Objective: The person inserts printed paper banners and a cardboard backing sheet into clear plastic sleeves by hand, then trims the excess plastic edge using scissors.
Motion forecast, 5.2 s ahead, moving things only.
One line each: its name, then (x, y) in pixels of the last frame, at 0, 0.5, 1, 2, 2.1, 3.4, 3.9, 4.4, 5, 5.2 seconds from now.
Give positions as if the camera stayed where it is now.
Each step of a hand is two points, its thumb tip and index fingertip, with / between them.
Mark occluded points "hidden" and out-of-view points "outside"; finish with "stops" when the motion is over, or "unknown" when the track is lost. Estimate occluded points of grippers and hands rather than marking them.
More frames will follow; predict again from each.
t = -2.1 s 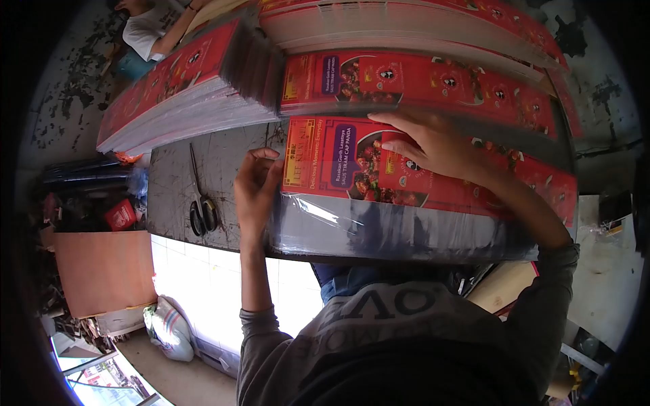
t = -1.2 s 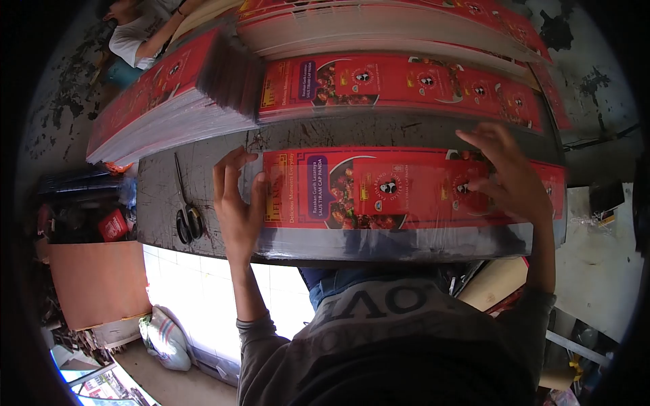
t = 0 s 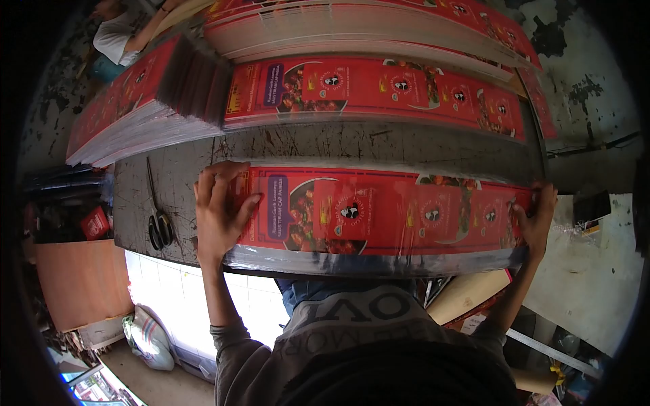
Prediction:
red printed paper banner: (386, 212) (386, 224) (386, 226) (396, 259) (398, 261) (372, 108) stops
clear plastic sleeve: (386, 221) (386, 226) (386, 228) (396, 261) (398, 263) (372, 111) stops
bundle of sleeved red banners: (122, 95) (122, 95) (122, 95) (122, 95) (122, 95) (122, 95) (120, 100) (115, 104) (160, 74) (257, 48)
left hand: (258, 198)/(244, 167) (265, 204)/(250, 176) (256, 189)/(247, 183) (157, 197)/(220, 169) (161, 189)/(236, 170) (182, 104)/(139, 99) (162, 109)/(130, 130) (166, 122)/(156, 117) (169, 119)/(158, 119) (167, 130)/(160, 127)
right hand: (514, 205)/(535, 185) (512, 206)/(534, 197) (521, 203)/(534, 201) (566, 238)/(571, 246) (572, 241)/(575, 248) (183, 76)/(204, 89) (158, 66)/(168, 83) (134, 86)/(148, 80) (231, 8)/(238, 24) (515, 50)/(493, 41)

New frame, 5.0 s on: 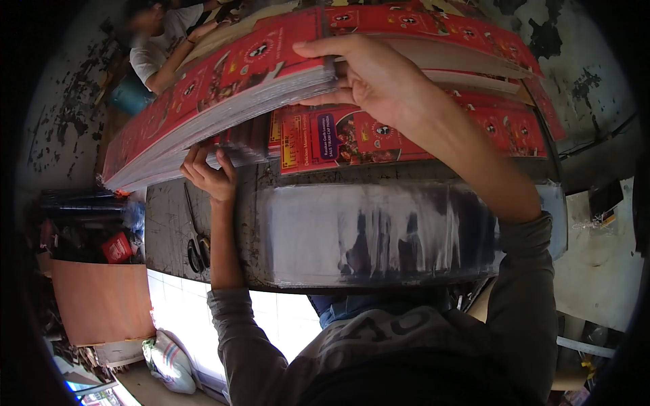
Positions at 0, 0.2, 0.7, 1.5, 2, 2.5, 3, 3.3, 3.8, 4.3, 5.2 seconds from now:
bundle of sleeved red banners: (203, 101) (302, 80) (414, 126) (430, 112) (423, 112) (439, 110) (439, 110) (439, 110) (439, 110) (439, 110) hidden
bundle of sleeved red banners: hidden hidden (172, 123) (172, 123) (172, 123) (172, 123) (172, 123) (169, 122) (148, 132) (253, 115) (418, 110)
left hand: (216, 145)/(206, 144) (211, 156)/(205, 153) (208, 152)/(204, 146) (311, 175)/(323, 128) (310, 161)/(318, 123) (224, 149)/(202, 122) (214, 145)/(193, 121) (205, 135)/(204, 118) (181, 140)/(174, 129) (149, 206)/(143, 208) (311, 151)/(303, 119)
right hand: (297, 45)/(297, 59) (519, 73)/(500, 66) (566, 144)/(556, 139) (551, 128)/(543, 125) (549, 137)/(548, 127) (525, 109)/(523, 95) (523, 125)/(517, 116) (540, 121)/(535, 113) (328, 121)/(310, 139) (358, 66)/(349, 73) (550, 117)/(545, 113)

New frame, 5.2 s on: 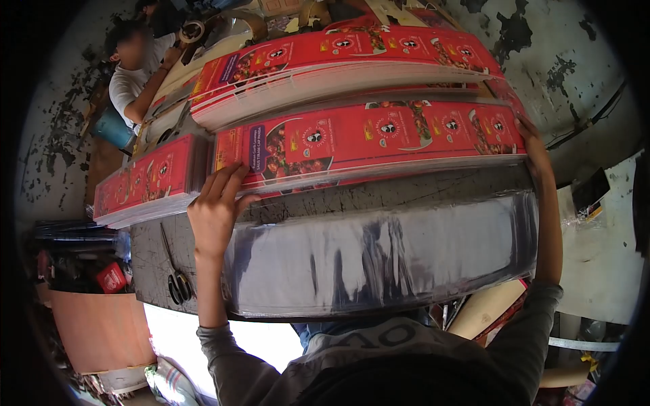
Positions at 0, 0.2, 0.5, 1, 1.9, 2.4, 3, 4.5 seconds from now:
bundle of sleeved red banners: (361, 140) (359, 136) (348, 120) stops
red printed paper banner: (327, 46) (327, 46) (327, 46) (327, 46) (326, 48) (338, 41) (258, 162) (150, 173)
clear plastic sleeve: (381, 257) (381, 257) (381, 257) (381, 257) (380, 258) (378, 259) (371, 258) (344, 261)
left hand: (255, 198)/(243, 169) (252, 192)/(239, 161) (265, 242)/(246, 211) (288, 267)/(275, 243) (279, 264)/(272, 248) (272, 261)/(264, 251) (235, 258)/(218, 256) (202, 255)/(190, 257)
right hand: (518, 120)/(514, 116) (518, 120)/(512, 116) (537, 115)/(535, 107) (427, 110)/(424, 101) (398, 50)/(406, 36) (399, 56)/outside (276, 177)/(308, 127) (154, 197)/(179, 145)

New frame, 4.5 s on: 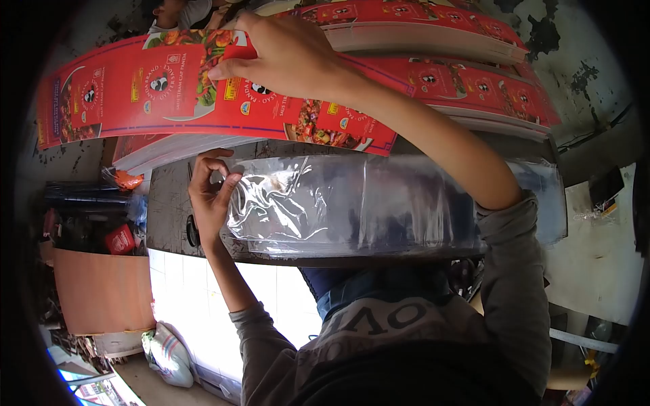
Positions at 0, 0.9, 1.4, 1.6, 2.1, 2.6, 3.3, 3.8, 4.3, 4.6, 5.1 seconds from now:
red printed paper banner: (198, 89) (382, 135) (385, 130) (387, 129) (384, 135) (378, 120) (384, 112) (380, 126) (379, 121) stops
clear plastic sleeve: (381, 205) (387, 207) (391, 211) (391, 214) (387, 217) (372, 199) stops
left hand: (240, 171)/(226, 173) (241, 169)/(237, 168) (233, 168)/(232, 168) (234, 169)/(234, 169) (226, 170)/(226, 166) (229, 165)/(227, 164) (213, 168)/(215, 165) (223, 166)/(219, 154) (219, 168)/(211, 155) stops
right hand: (217, 82)/(252, 46) (464, 139)/(468, 114) (456, 124)/(474, 117) (459, 125)/(476, 117) (462, 126)/(474, 114) (457, 117)/(464, 102) (461, 115)/(472, 102) (460, 122)/(464, 101) (463, 120)/(465, 99) stops

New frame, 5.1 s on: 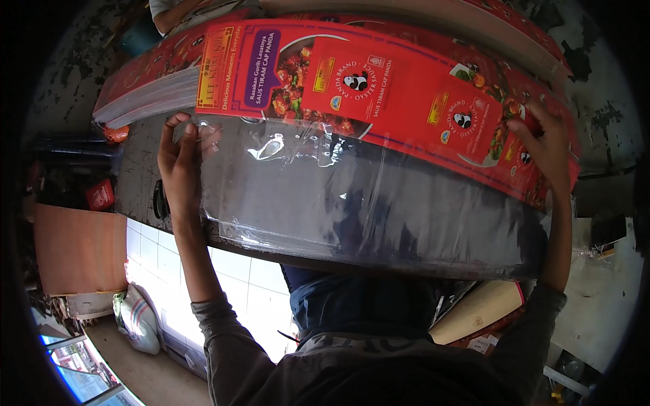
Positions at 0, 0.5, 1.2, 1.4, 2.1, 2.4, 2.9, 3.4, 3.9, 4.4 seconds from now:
red printed paper banner: (408, 98) (409, 99) (409, 104) (410, 102) (404, 115) (394, 139) (392, 158) (409, 163) (397, 162) (390, 184)
clear plastic sleeve: (382, 197) (382, 197) (383, 198) (382, 198) (382, 198) (381, 202) (383, 205) (404, 202) (392, 193) (387, 197)
left hand: (190, 125)/(189, 116) (187, 128)/(186, 118) (192, 124)/(193, 118) (192, 125)/(193, 118) (193, 126)/(191, 118) (198, 123)/(201, 113) (210, 128)/(211, 117) (262, 123)/(253, 93) (255, 131)/(242, 102) (242, 130)/(229, 119)
right hand: (507, 123)/(516, 104) (506, 123)/(513, 104) (508, 127)/(518, 105) (508, 128)/(517, 104) (504, 132)/(511, 109) (487, 143)/(498, 126) (492, 180)/(487, 140) (545, 212)/(562, 185) (535, 204)/(555, 174) (535, 203)/(558, 184)

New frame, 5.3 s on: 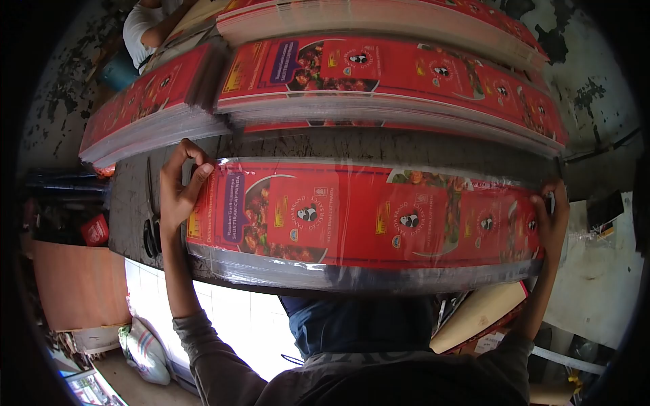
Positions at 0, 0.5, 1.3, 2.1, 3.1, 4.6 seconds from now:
red printed paper banner: (364, 215) (362, 226) (366, 226) (363, 235) (422, 17) (400, 69)
clear plastic sleeve: (364, 223) (362, 229) (366, 229) (364, 232) (422, 17) (400, 69)
left hand: (210, 163)/(199, 166) (208, 162)/(199, 164) (184, 204)/(178, 187) (155, 255)/(174, 206) (116, 88)/(141, 65) (316, 179)/(321, 154)
right hand: (535, 195)/(547, 193) (536, 192)/(547, 196) (559, 220)/(563, 213) (570, 241)/(572, 214) (597, 111)/(592, 95) (448, 20)/outside

